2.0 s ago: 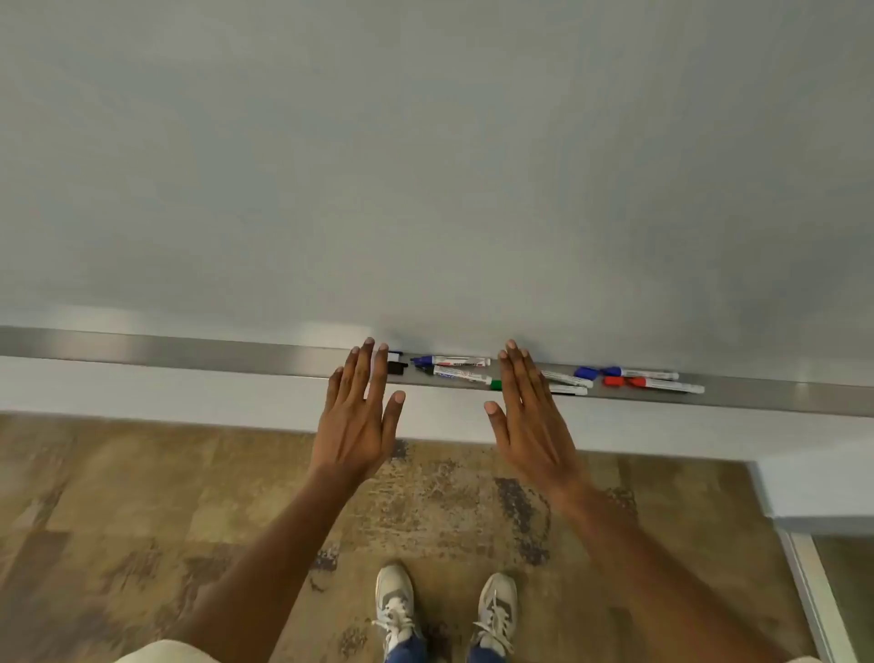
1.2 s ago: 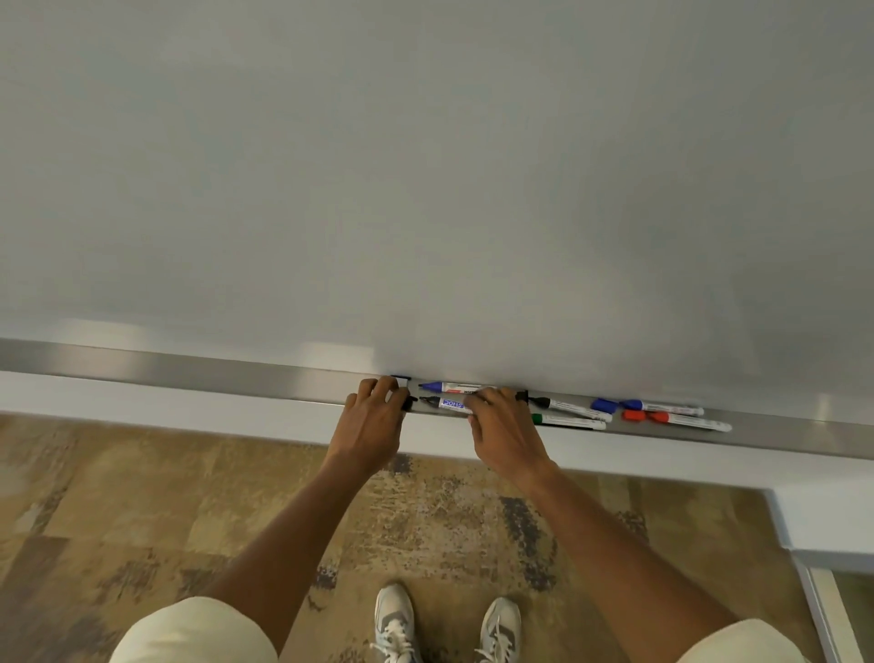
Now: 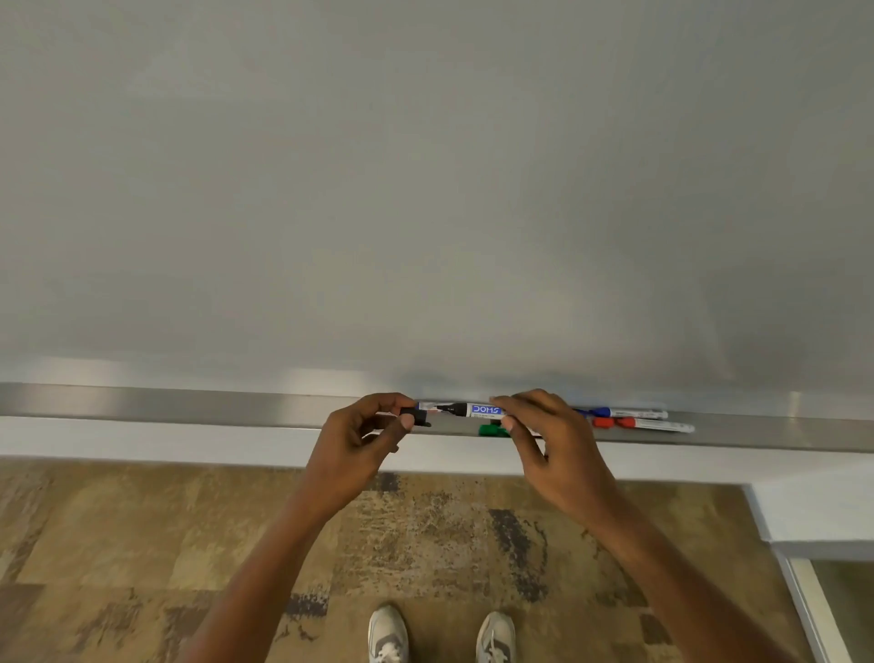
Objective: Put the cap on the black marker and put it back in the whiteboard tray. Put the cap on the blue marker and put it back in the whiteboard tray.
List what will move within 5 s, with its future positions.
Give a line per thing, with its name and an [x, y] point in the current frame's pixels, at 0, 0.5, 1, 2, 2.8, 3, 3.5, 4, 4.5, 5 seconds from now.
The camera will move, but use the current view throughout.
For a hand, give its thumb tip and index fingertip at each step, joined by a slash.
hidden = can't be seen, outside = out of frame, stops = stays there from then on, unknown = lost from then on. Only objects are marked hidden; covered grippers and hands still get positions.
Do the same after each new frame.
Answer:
black marker: [485, 410] [500, 433] [500, 438] [449, 420] [433, 421] [441, 426] stops
black marker cap: [414, 416] [437, 430] [461, 435] [417, 420] [405, 425] stops
blue marker with red label: [432, 406] [432, 406] [432, 406] [432, 406] [432, 406] [438, 405] [438, 411] [460, 394] [519, 382] [535, 418]
white and blue marker cap: [379, 402] [379, 402] [379, 402] [379, 402] [379, 402] [380, 402] [383, 407] [389, 397] [427, 371] [462, 400]
left hand: [407, 416]/[414, 405] [429, 428]/[436, 414] [445, 435]/[443, 422] [405, 414]/[400, 410] [395, 408]/[389, 411] [379, 400]/[380, 393] [375, 409]/[380, 409] [393, 408]/[387, 395] [425, 385]/[417, 365] [458, 411]/[453, 387]
right hand: [507, 421]/[494, 394] [518, 441]/[505, 416] [517, 446]/[506, 416] [473, 430]/[460, 411] [461, 427]/[450, 413] [470, 422]/[455, 415] [472, 427]/[458, 420] [490, 416]/[481, 394] [553, 406]/[542, 370] [560, 430]/[543, 394]

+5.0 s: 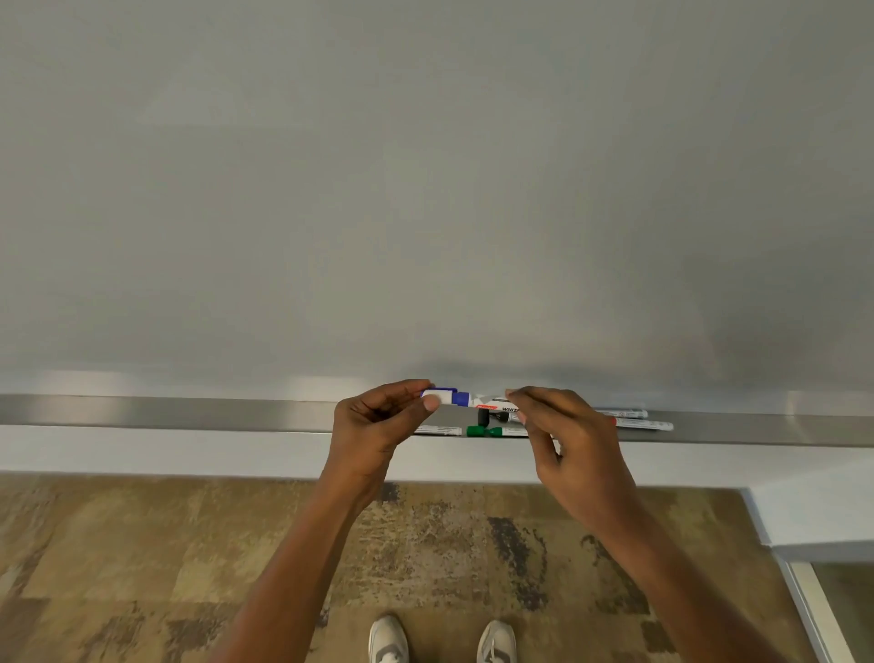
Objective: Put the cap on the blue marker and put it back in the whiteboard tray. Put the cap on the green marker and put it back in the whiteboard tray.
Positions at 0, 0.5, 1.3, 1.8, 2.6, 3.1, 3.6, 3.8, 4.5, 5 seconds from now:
blue marker with red label: [493, 405] [478, 411] [428, 384] [414, 400] [418, 398] [477, 397] stops
white and blue marker cap: [438, 396] [432, 397] [399, 384] [393, 412] [396, 419] stops
green marker: [516, 432] [516, 432] [516, 432] [516, 432] [516, 432] [516, 432] [522, 428] [524, 430] [556, 416] [582, 385]
green marker cap: [475, 431] [475, 431] [475, 431] [475, 431] [475, 431] [475, 431] [482, 432] [479, 433] [489, 422] [510, 379]
left hand: [432, 404]/[430, 384] [414, 394]/[422, 387] [383, 380]/[388, 376] [382, 401]/[383, 402] [383, 408]/[384, 409] [456, 422]/[454, 404] [478, 432]/[483, 417] [476, 434]/[482, 418] [488, 428]/[491, 416] [503, 385]/[501, 366]
right hand: [528, 422]/[511, 388] [504, 421]/[490, 393] [471, 401]/[457, 381] [459, 420]/[444, 415] [472, 425]/[451, 414] [543, 431]/[533, 418] [550, 444]/[534, 436] [548, 442]/[533, 433] [569, 428]/[561, 411] [602, 406]/[590, 375]

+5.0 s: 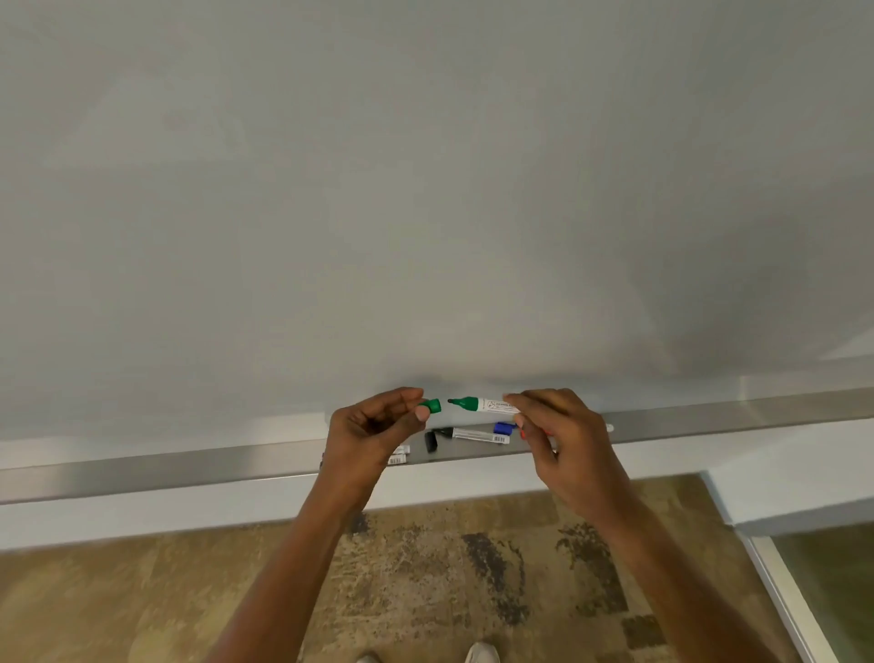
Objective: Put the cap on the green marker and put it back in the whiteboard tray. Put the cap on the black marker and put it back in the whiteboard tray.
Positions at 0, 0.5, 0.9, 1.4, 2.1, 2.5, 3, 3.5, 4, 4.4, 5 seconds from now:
green marker: [494, 406] [488, 426] [484, 431] [469, 420] [459, 453] stops
green marker cap: [430, 406] [449, 427] [450, 429] [430, 414] [430, 455] [423, 455] stops
black marker: [475, 435] [475, 435] [475, 435] [475, 435] [475, 435] [475, 435] [475, 435] [469, 434] [486, 423] [507, 388] [496, 427]
black marker cap: [430, 442] [430, 442] [430, 442] [430, 442] [430, 442] [430, 442] [430, 442] [432, 437] [438, 432] [434, 396] [432, 429]
left hand: [423, 412]/[420, 393] [437, 430]/[435, 412] [433, 426]/[439, 423] [418, 412]/[417, 398] [429, 450]/[429, 437] [427, 452]/[423, 441] [390, 449]/[393, 434] [438, 433]/[426, 444] [444, 436]/[437, 438] [436, 404]/[432, 390] [427, 441]/[422, 420]
right hand: [524, 423]/[509, 393] [519, 436]/[498, 408] [507, 442]/[490, 416] [494, 425]/[478, 401] [483, 450]/[478, 439] [482, 456]/[472, 441] [483, 451]/[473, 439] [496, 437]/[484, 435] [514, 436]/[504, 423] [539, 408]/[526, 383] [543, 443]/[516, 415]

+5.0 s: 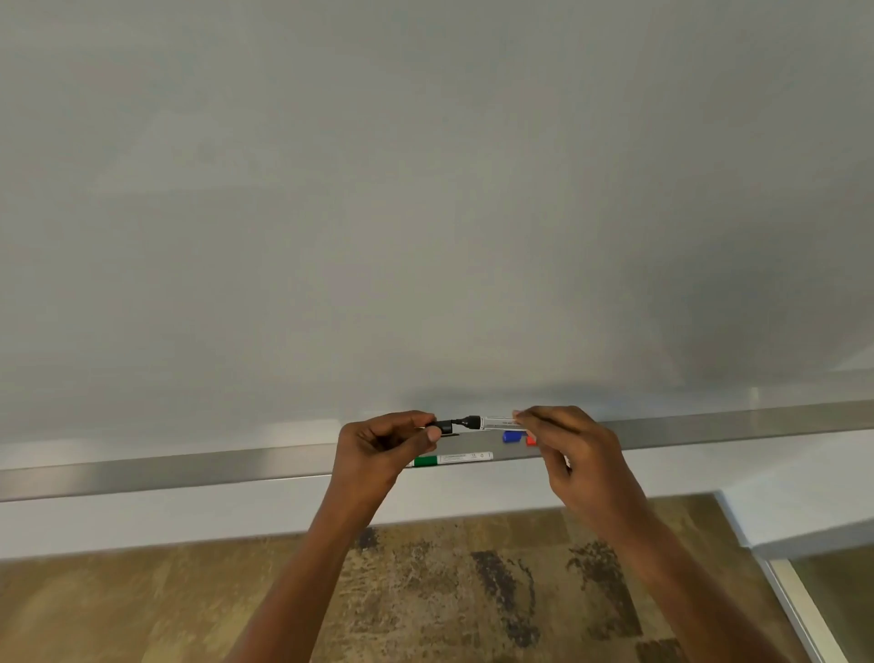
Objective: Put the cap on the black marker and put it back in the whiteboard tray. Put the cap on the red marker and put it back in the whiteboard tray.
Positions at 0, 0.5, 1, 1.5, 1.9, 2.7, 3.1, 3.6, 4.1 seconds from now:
black marker: [500, 422] [490, 433] [483, 425] [483, 418] [474, 429] [465, 449] [460, 450] [458, 451] hidden
black marker cap: [441, 428] [451, 429] [454, 423] [446, 413] [440, 430] [439, 451] [432, 452] [428, 452] [424, 452]
left hand: [436, 432]/[431, 415] [435, 430]/[436, 413] [436, 420]/[441, 416] [431, 404]/[434, 406] [434, 428]/[436, 425] [411, 455]/[429, 436] [410, 464]/[433, 438] [406, 461]/[427, 438] [493, 443]/[497, 424]
right hand: [543, 438]/[518, 412] [513, 439]/[499, 417] [494, 424]/[482, 412] [486, 429]/[476, 405] [486, 429]/[479, 412] [488, 441]/[479, 443] [483, 445]/[468, 437] [481, 447]/[465, 436] [574, 438]/[569, 426]

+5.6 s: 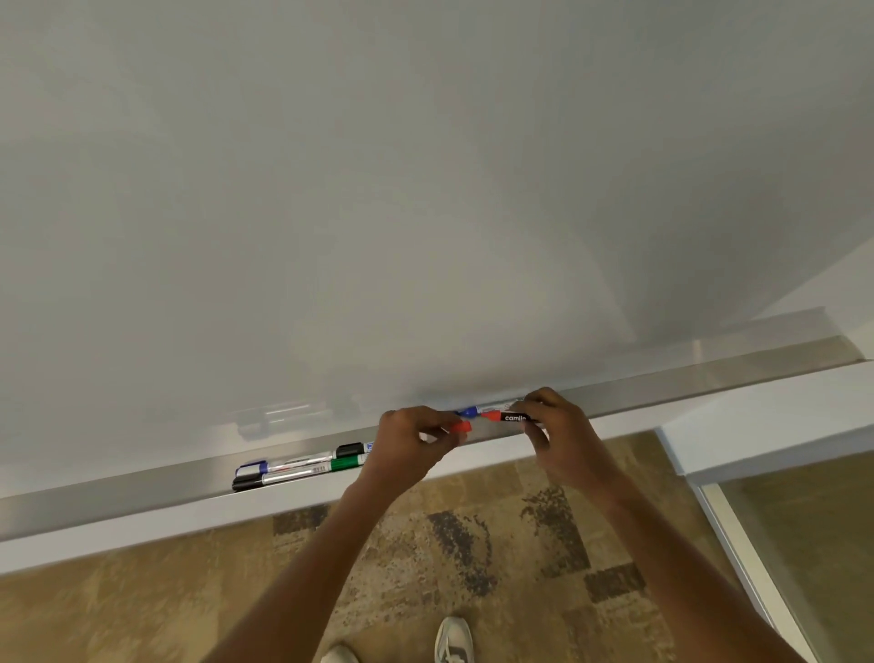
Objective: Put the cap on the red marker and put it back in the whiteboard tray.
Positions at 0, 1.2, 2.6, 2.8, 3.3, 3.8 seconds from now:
red marker: [518, 417] [480, 437] [480, 432] [479, 435] [467, 437] [468, 438]
red marker cap: [460, 427] [439, 431] [452, 438] [455, 441] [437, 444] [437, 444]
left hand: [460, 433]/[462, 423] [430, 436]/[428, 414] [448, 432]/[452, 425] [450, 434]/[452, 430] [441, 454]/[440, 422] [442, 423]/[450, 413]
right hand: [527, 421]/[511, 405] [489, 436]/[474, 412] [502, 430]/[491, 418] [500, 429]/[489, 420] [488, 440]/[482, 433] [502, 428]/[496, 417]

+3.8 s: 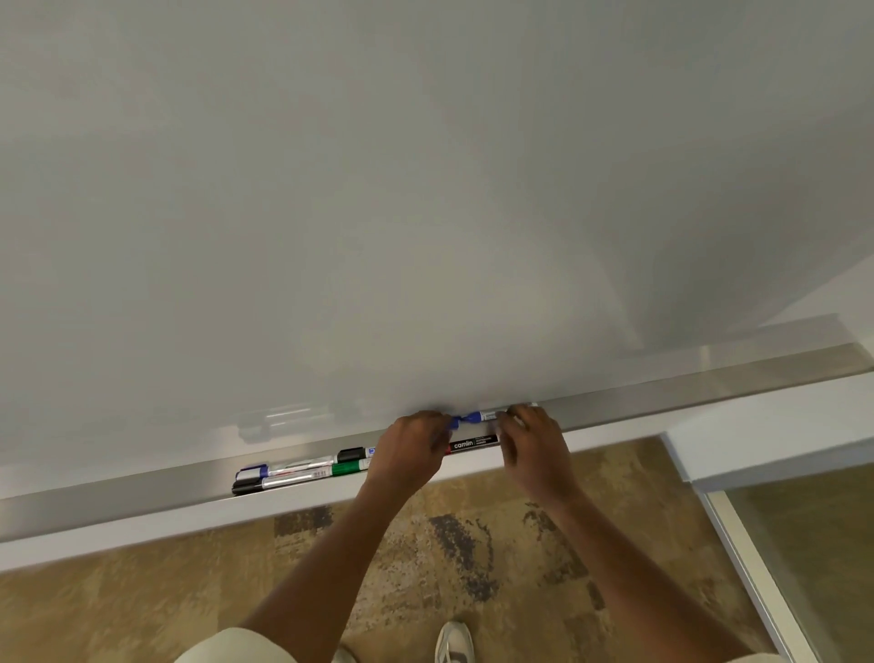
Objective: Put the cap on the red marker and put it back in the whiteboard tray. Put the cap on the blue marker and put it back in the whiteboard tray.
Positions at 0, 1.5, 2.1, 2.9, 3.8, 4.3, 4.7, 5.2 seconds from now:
blue marker: [494, 414] [511, 392] [451, 440] [430, 453] [467, 421] [477, 425] [479, 432] [475, 434]
blue marker cap: [452, 424] [430, 408] [369, 437] [380, 439] [437, 424] [447, 431] [449, 436] [443, 437]
left hand: [445, 429]/[453, 419] [428, 421]/[438, 399] [361, 459]/[360, 435] [342, 460]/[360, 432] [420, 426]/[420, 419] [420, 444]/[441, 422] [426, 448]/[443, 437] [346, 443]/[352, 432]
right hand: [506, 435]/[499, 423] [548, 410]/[536, 382] [506, 457]/[476, 419] [457, 462]/[438, 423] [499, 421]/[483, 406] [505, 424]/[492, 417] [509, 431]/[488, 422] [505, 433]/[483, 422]

